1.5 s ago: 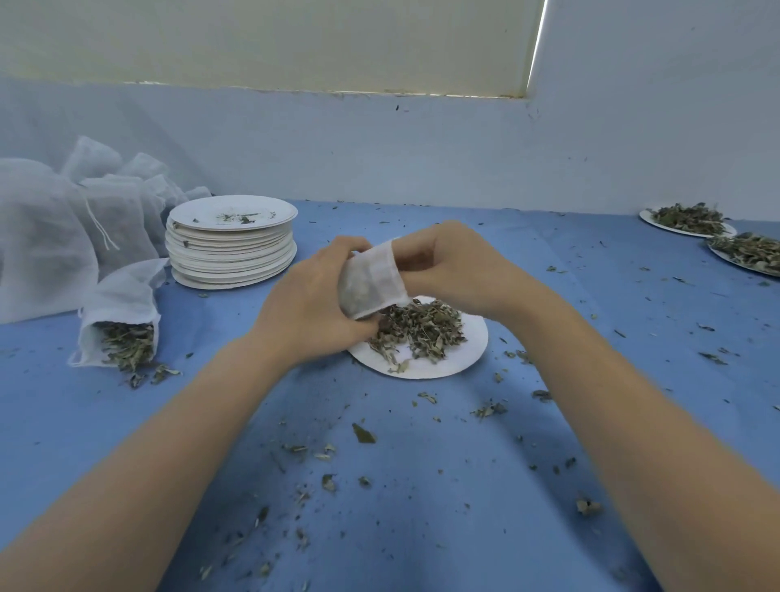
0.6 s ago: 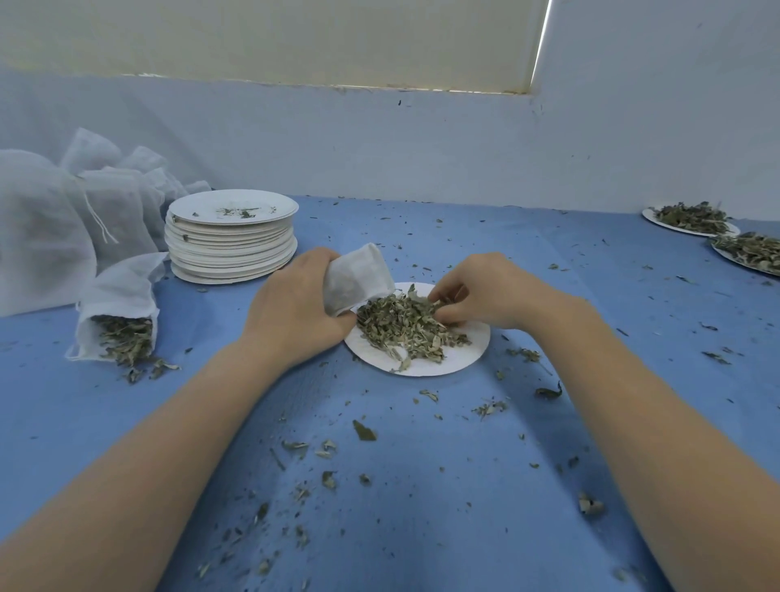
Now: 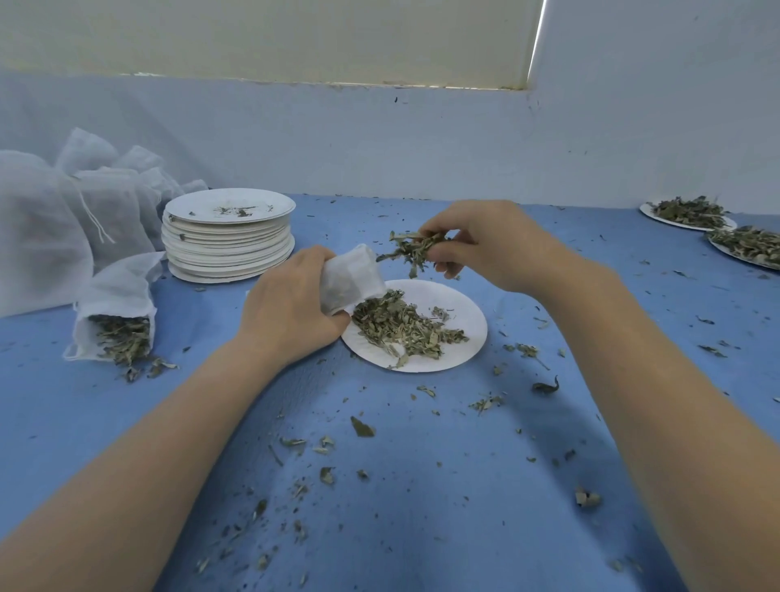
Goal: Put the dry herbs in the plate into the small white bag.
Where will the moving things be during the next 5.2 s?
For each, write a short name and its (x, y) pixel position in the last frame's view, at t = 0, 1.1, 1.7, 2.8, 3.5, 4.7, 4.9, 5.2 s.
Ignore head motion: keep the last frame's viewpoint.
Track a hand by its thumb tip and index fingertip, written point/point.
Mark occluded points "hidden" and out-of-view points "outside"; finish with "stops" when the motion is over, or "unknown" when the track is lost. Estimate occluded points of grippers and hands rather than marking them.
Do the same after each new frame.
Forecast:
small white mesh bag: (349, 280) (367, 276) (344, 264) (353, 278) (357, 266) (331, 264) (332, 265) (347, 273)
bunch of dry herbs: (412, 249) (403, 327) (403, 327) (447, 280) (388, 320) (393, 311) (401, 298) (409, 253)
left hand: (343, 309)/(334, 263) (392, 298)/(370, 257) (356, 283)/(337, 257) (361, 302)/(346, 268) (390, 283)/(372, 251) (339, 286)/(322, 257) (339, 288)/(324, 255) (347, 298)/(336, 259)
right hand: (430, 249)/(416, 249) (378, 278)/(360, 272) (405, 335)/(411, 296) (433, 282)/(433, 285) (376, 260)/(351, 267) (375, 317)/(375, 292) (389, 294)/(381, 284) (413, 247)/(399, 240)

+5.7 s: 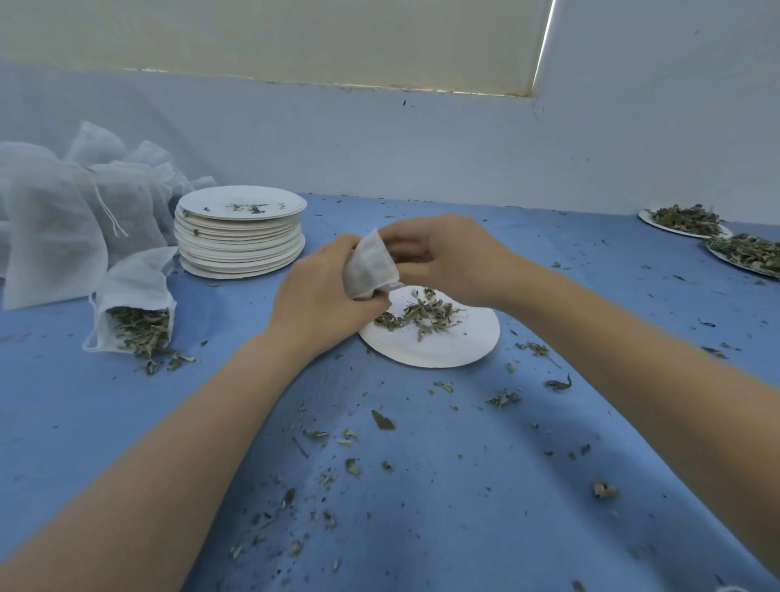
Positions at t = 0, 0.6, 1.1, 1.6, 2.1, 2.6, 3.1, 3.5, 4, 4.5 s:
small white mesh bag: (368, 267) (371, 265) (353, 263) (356, 268) (365, 278) (382, 281) (355, 257) (355, 248) (356, 253) (371, 267)
bunch of dry herbs: (424, 314) (424, 314) (413, 320) (430, 314) (411, 322) (416, 257) (389, 235) hidden hidden hidden
left hand: (387, 287)/(372, 256) (380, 282)/(371, 250) (363, 276)/(352, 246) (365, 282)/(358, 250) (377, 289)/(369, 254) (400, 297)/(390, 269) (393, 257)/(370, 247) (394, 247)/(368, 249) (399, 260)/(367, 232) (401, 290)/(373, 257)
right hand: (379, 275)/(360, 247) (377, 267)/(355, 275) (408, 284)/(394, 299) (399, 316)/(394, 296) (400, 318)/(401, 318) (397, 264)/(392, 273) (357, 227)/(372, 249) (364, 236)/(347, 234) (380, 234)/(348, 220) (422, 255)/(414, 264)

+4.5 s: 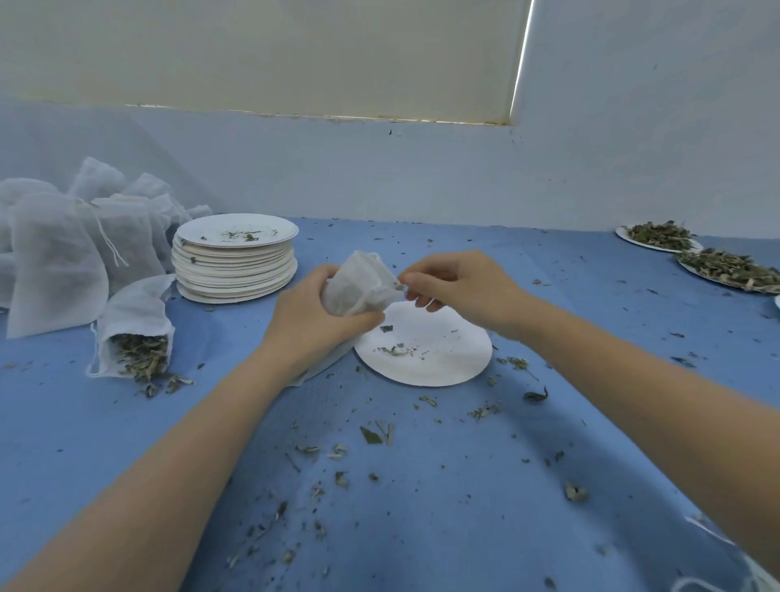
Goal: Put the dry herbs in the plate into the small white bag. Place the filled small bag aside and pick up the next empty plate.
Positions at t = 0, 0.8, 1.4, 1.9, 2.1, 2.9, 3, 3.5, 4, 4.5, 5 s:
small white mesh bag: (358, 290) (201, 251) (132, 240) (138, 264) stops
white paper plate: (423, 344) (311, 245) (224, 225) (237, 229) stops
white paper plate: hidden hidden hidden hidden hidden outside outside outside outside (479, 317) (393, 335)
bunch of dry herbs: hidden hidden hidden hidden hidden outside outside outside outside (468, 302) (384, 322)
left hand: (387, 311)/(360, 280) (225, 269)/(167, 252) (167, 273)/(85, 249) (205, 249)/(135, 193) (306, 263)/(256, 205) outside outside outside outside (433, 345)/(418, 318) (364, 364)/(338, 325)
right hand: (406, 278)/(400, 287) (284, 275)/(357, 220) (188, 243)/(275, 208) (195, 231)/(274, 188) (299, 243)/(373, 197) outside outside outside outside (440, 333)/(518, 283) (354, 352)/(434, 304)

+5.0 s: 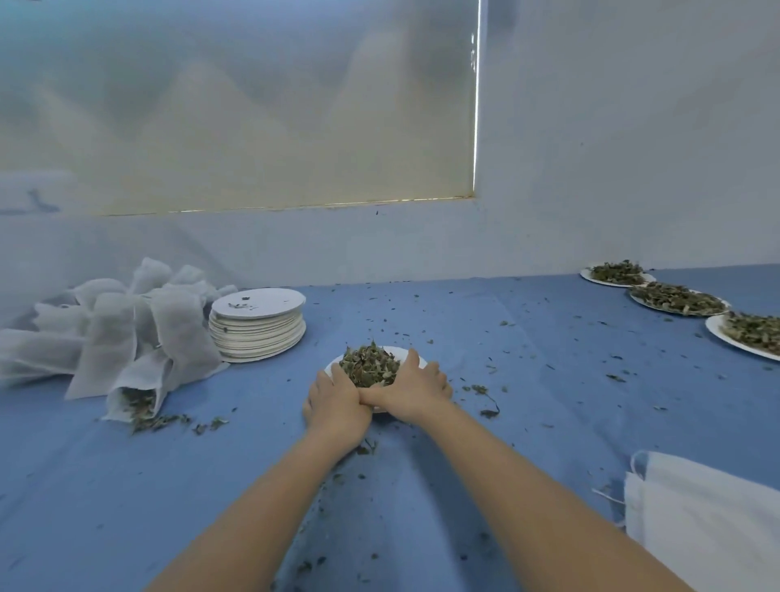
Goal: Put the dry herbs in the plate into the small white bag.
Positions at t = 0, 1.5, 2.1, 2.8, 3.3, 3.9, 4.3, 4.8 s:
small white mesh bag: (715, 522) (718, 557) (566, 390) (448, 312) (445, 329) (431, 320) (384, 348) (311, 370)
left hand: (357, 399)/(337, 371) (697, 424)/(678, 343) (565, 290)/(576, 296) (457, 275)/(465, 267) (447, 282)/(457, 278) (488, 358)/(474, 283) (408, 378)/(408, 328) (312, 379)/(302, 357)
right hand: (348, 389)/(411, 348) (731, 435)/(721, 419) (587, 317)/(581, 307) (450, 295)/(464, 304) (455, 300)/(447, 317) (483, 281)/(454, 301) (424, 261)/(373, 345) (363, 370)/(368, 342)

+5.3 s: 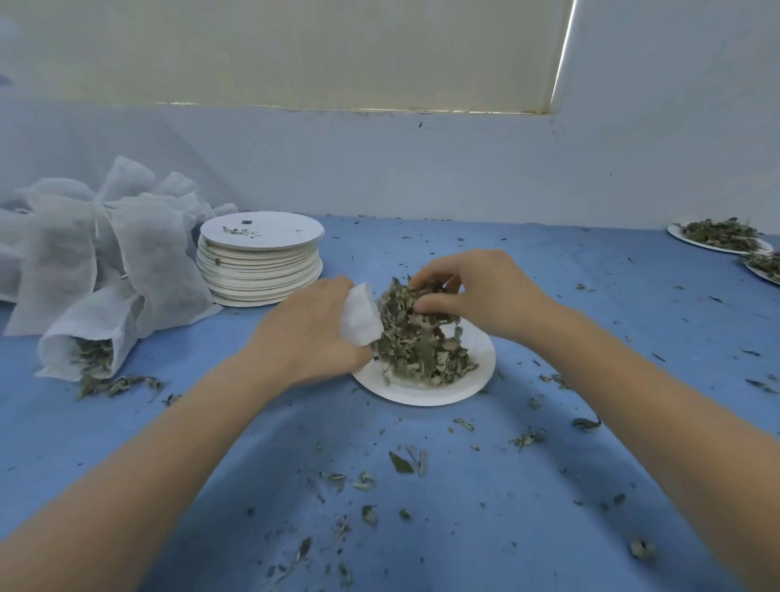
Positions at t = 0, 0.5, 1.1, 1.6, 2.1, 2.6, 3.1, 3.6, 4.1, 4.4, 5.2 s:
small white mesh bag: (360, 316) (367, 305) (370, 308) (369, 306) (368, 303) (371, 305) (376, 303) (382, 308) (360, 293) (358, 295) (373, 301)
bunch of dry herbs: (412, 325) (410, 329) (413, 340) (415, 345) (427, 354) (427, 354) (427, 354) (427, 354) (427, 354) (427, 354) (411, 283)
left hand: (364, 342)/(348, 312) (380, 324)/(360, 294) (383, 325)/(373, 292) (388, 320)/(374, 279) (386, 314)/(375, 275) (387, 316)/(373, 271) (385, 320)/(381, 272) (399, 335)/(388, 269) (356, 318)/(349, 267) (352, 321)/(344, 277) (363, 329)/(357, 279)
right hand: (408, 301)/(405, 286) (391, 296)/(376, 286) (371, 305)/(372, 282) (371, 300)/(381, 287) (378, 301)/(394, 268) (376, 300)/(372, 290) (384, 310)/(362, 313) (380, 321)/(367, 327) (421, 350)/(415, 310) (436, 361)/(430, 335) (404, 285)/(381, 281)

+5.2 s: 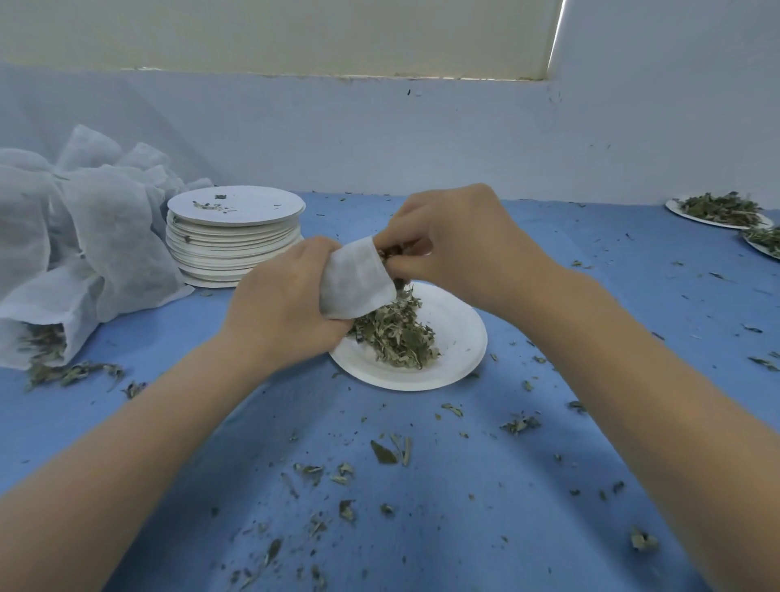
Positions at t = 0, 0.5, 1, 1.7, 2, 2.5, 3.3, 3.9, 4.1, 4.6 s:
small white mesh bag: (355, 280) (359, 277) (357, 278) (329, 269) (335, 275) (336, 281) (318, 268) (356, 271) (357, 269) (382, 287)
bunch of dry herbs: (392, 255) (397, 334) (397, 334) (389, 327) (388, 313) (416, 245) (436, 248) (397, 260) (395, 262) (410, 334)
left hand: (344, 310)/(338, 255) (358, 306)/(351, 251) (355, 298)/(351, 252) (333, 293)/(315, 245) (330, 303)/(320, 253) (328, 307)/(322, 256) (316, 300)/(304, 247) (376, 301)/(357, 245) (380, 302)/(361, 251) (396, 316)/(373, 277)
right hand: (386, 260)/(362, 256) (391, 270)/(367, 280) (360, 278)/(342, 279) (380, 365)/(387, 309) (411, 311)/(400, 307) (419, 239)/(413, 223) (433, 243)/(420, 233) (379, 267)/(353, 249) (387, 269)/(350, 248) (375, 289)/(369, 288)

